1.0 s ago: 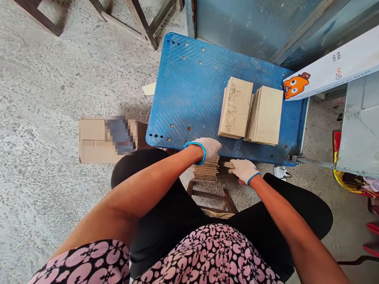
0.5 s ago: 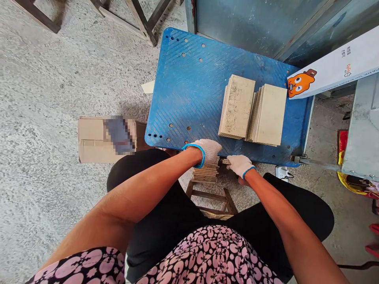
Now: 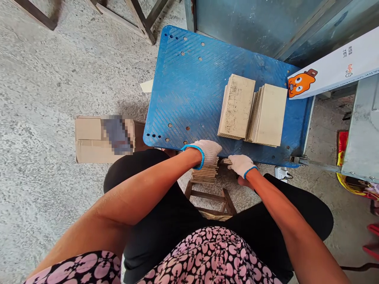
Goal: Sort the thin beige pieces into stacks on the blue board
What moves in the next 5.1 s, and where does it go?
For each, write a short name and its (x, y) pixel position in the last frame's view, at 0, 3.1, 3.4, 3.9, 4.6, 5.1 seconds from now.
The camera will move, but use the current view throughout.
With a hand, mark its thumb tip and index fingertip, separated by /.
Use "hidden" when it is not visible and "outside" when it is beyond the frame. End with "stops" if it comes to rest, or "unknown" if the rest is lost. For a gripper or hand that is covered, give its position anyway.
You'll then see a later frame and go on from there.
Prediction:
bunch of thin beige boards: (225, 161) (237, 161) stops
bunch of speckled beige boards: (239, 106) (233, 116) (250, 145) (258, 179) (233, 170) (232, 169)
left hand: (212, 160)/(217, 156) (238, 109)/(234, 111) (250, 155)/(245, 154) (246, 198)/(249, 187) (221, 173)/(223, 163) (218, 167)/(222, 161)
right hand: (229, 168)/(230, 164) (243, 131)/(242, 133) (274, 130)/(277, 111) (264, 187)/(260, 179) (237, 178)/(235, 173) (234, 174)/(233, 171)

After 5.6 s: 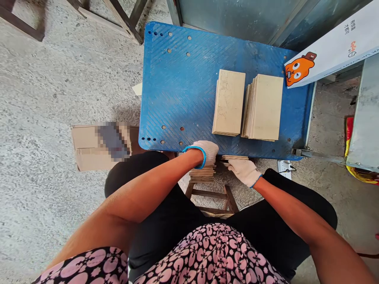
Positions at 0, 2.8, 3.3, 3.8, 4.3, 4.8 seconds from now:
bunch of thin beige boards: (229, 102) (231, 122) (239, 162) (230, 180) (226, 171) (223, 167)
left hand: (212, 160)/(213, 155) (234, 128)/(231, 124) (238, 174)/(237, 170) (214, 175)/(220, 162) (212, 167)/(218, 157) (211, 166)/(216, 158)
right hand: (229, 166)/(228, 164) (268, 102)/(264, 103) (247, 153)/(247, 148) (240, 189)/(244, 184) (234, 172)/(232, 172) (227, 170)/(228, 166)

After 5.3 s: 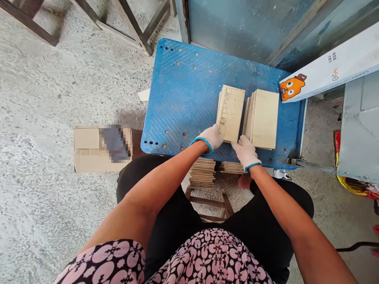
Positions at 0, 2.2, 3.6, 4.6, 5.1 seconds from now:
bunch of thin beige boards: (231, 114) (245, 153) (227, 180) hidden hidden
left hand: (222, 141)/(218, 133) (244, 160)/(239, 159) (214, 172)/(217, 169) (220, 139)/(218, 133) (219, 137)/(217, 134)
right hand: (233, 142)/(237, 137) (258, 150)/(267, 131) (234, 185)/(233, 184) (229, 144)/(239, 135) (229, 137)/(231, 135)

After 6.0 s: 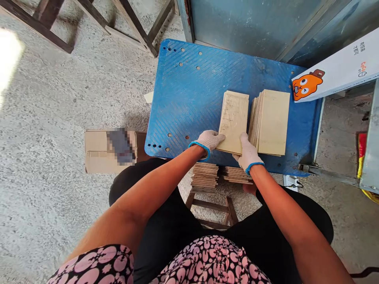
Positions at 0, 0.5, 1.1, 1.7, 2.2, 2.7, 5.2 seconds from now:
bunch of thin beige boards: (234, 121) (233, 123) (224, 129) (245, 179) (255, 224) (237, 194) (240, 185)
left hand: (223, 137)/(221, 141) (228, 126)/(226, 133) (226, 126)/(225, 122) (244, 193)/(244, 184) (224, 226)/(243, 210) (211, 186)/(218, 180) (224, 143)/(223, 139)
right hand: (241, 134)/(234, 138) (244, 135)/(235, 138) (234, 147)/(234, 149) (257, 182)/(257, 162) (266, 237)/(263, 222) (243, 202)/(245, 196) (235, 142)/(236, 142)

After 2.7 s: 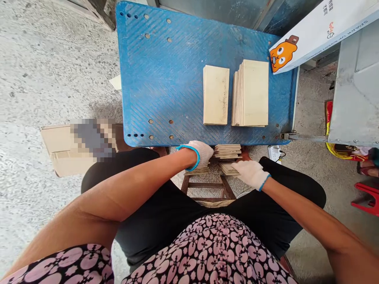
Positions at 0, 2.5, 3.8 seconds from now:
bunch of thin beige boards: (229, 168) (230, 160) hidden
left hand: (202, 164)/(208, 159) (209, 123)/(209, 119) (217, 107)/(213, 114)
right hand: (235, 175)/(235, 170) (221, 121)/(221, 121) (244, 105)/(232, 104)

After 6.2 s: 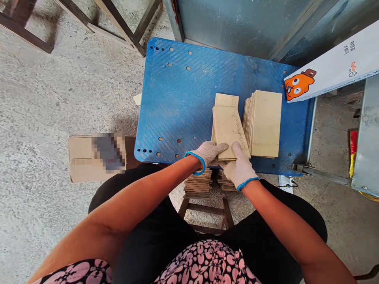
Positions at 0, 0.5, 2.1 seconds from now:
bunch of thin beige boards: (230, 132) (230, 132) (248, 160)
left hand: (232, 146)/(226, 151) (230, 146)/(225, 151) (228, 195)/(221, 189)
right hand: (234, 143)/(234, 140) (234, 143)/(233, 141) (259, 182)/(263, 167)

